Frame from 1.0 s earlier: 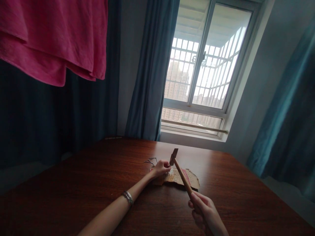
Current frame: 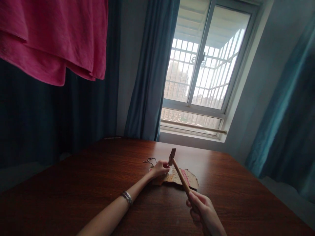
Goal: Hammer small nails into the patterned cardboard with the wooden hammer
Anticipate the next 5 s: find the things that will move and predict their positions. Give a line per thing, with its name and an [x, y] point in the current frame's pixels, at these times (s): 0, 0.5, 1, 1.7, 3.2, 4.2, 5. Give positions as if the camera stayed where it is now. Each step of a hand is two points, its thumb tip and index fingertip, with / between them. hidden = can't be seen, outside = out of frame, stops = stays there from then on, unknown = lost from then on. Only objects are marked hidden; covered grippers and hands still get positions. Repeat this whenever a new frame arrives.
wooden-handled hammer: [182, 178] [181, 178] [183, 177] [214, 190] [212, 191] [214, 194] [214, 194]
left hand: [170, 169]/[169, 169] [170, 169]/[169, 169] [170, 169]/[169, 169] [170, 169]/[169, 169] [171, 170]/[170, 169] [150, 162]/[147, 165] [147, 164]/[145, 163]
right hand: [190, 191]/[187, 198] [190, 192]/[188, 200] [192, 194]/[190, 198] [218, 208]/[219, 200] [219, 208]/[220, 199] [183, 169]/[182, 169] [183, 170]/[181, 169]

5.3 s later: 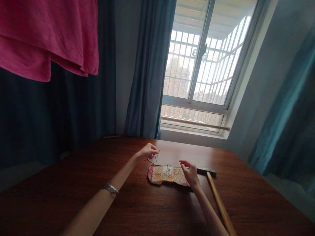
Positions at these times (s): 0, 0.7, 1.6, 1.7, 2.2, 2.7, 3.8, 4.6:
wooden-handled hammer: [217, 196] [217, 196] [217, 196] [217, 196] [217, 196] [217, 196] [185, 178] [183, 178]
small metal nail: [158, 152] [176, 161] [171, 168] stops
left hand: [159, 154]/[158, 155] [175, 158]/[174, 160] [171, 168]/[173, 159] [172, 167]/[173, 160] [173, 168]/[173, 167] stops
right hand: [182, 164]/[179, 162] [179, 163]/[177, 162] [173, 167]/[171, 167] [173, 168]/[171, 168] [173, 169]/[171, 170] [214, 191]/[215, 187] [195, 196]/[193, 205] [194, 196]/[191, 206]

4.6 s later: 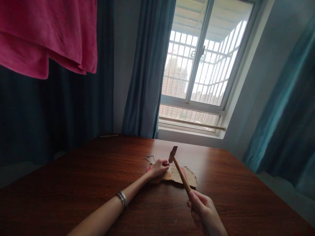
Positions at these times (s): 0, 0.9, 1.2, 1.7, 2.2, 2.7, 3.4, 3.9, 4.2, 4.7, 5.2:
wooden-handled hammer: [182, 175] [185, 175] [186, 175] [180, 176] [180, 175] [197, 178] [215, 192] [215, 193] stops
left hand: [169, 166]/[169, 167] [169, 167]/[169, 165] [169, 166]/[167, 169] [169, 166]/[167, 170] [169, 167]/[168, 170] [168, 169]/[168, 169] [167, 169]/[169, 169] [168, 169]/[169, 169] [167, 169]/[169, 169] [169, 170]/[170, 169] [158, 157]/[158, 159]
right hand: [191, 192]/[189, 201] [194, 190]/[193, 200] [194, 190]/[194, 201] [188, 189]/[186, 198] [188, 190]/[187, 202] [200, 195]/[200, 188] [220, 207]/[218, 201] [221, 209]/[219, 204] [221, 210]/[221, 202] [184, 169]/[181, 167] [181, 167]/[179, 165]

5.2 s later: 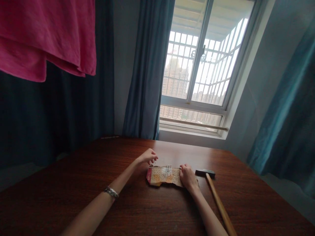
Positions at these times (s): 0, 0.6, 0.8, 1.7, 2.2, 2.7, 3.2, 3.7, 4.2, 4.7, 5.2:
small metal nail: hidden hidden [148, 160] [176, 160] [178, 161] [174, 167] stops
left hand: [158, 159]/[158, 161] [149, 163]/[146, 163] [148, 163]/[146, 164] [177, 161]/[176, 163] [169, 154]/[170, 157] [174, 166]/[173, 159] [173, 169]/[174, 161] [175, 168]/[174, 168] stops
right hand: [182, 169]/[180, 168] [183, 170]/[180, 171] [183, 170]/[181, 171] [177, 164]/[174, 161] [178, 163]/[176, 162] [174, 166]/[172, 167] [175, 168]/[172, 168] [175, 170]/[172, 170] [182, 168]/[180, 165] [220, 210]/[225, 206] [216, 206]/[215, 206]

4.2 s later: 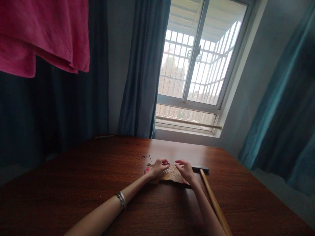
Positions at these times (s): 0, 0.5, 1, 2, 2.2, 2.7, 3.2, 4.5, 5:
wooden-handled hammer: [212, 194] [211, 195] [207, 189] [182, 177] [181, 177] [181, 176] [181, 176] [210, 191] [211, 191]
right hand: [177, 165]/[175, 162] [212, 203]/[217, 198] [208, 198]/[207, 199] [190, 188]/[188, 196] [190, 188]/[187, 196] [189, 189]/[186, 196] [189, 189]/[186, 196] [214, 203]/[214, 196] [216, 205]/[216, 197]

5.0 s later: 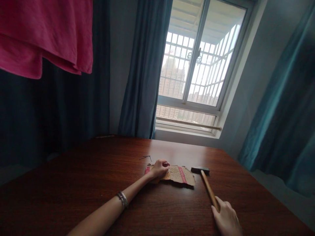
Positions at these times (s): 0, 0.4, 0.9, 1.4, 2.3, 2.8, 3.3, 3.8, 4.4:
wooden-handled hammer: [210, 191] [211, 193] [211, 193] [211, 193] [211, 193] [211, 193] [211, 193] [211, 193] [207, 181]
small metal nail: hidden hidden [144, 157] [144, 157] [174, 158] [171, 164] stops
left hand: [169, 168]/[170, 166] [162, 156]/[166, 153] [141, 159]/[143, 158] [142, 159]/[143, 158] [172, 157]/[172, 157] [167, 156]/[168, 156] [170, 163]/[170, 159] [172, 166]/[172, 166] [171, 166]/[171, 166]
right hand: [216, 205]/[215, 197] [192, 170]/[191, 166] [181, 165]/[179, 164] [183, 164]/[180, 163] [176, 158]/[174, 157] [171, 163]/[169, 164] [171, 165]/[169, 166] [172, 168]/[169, 170] [204, 182]/[205, 176]

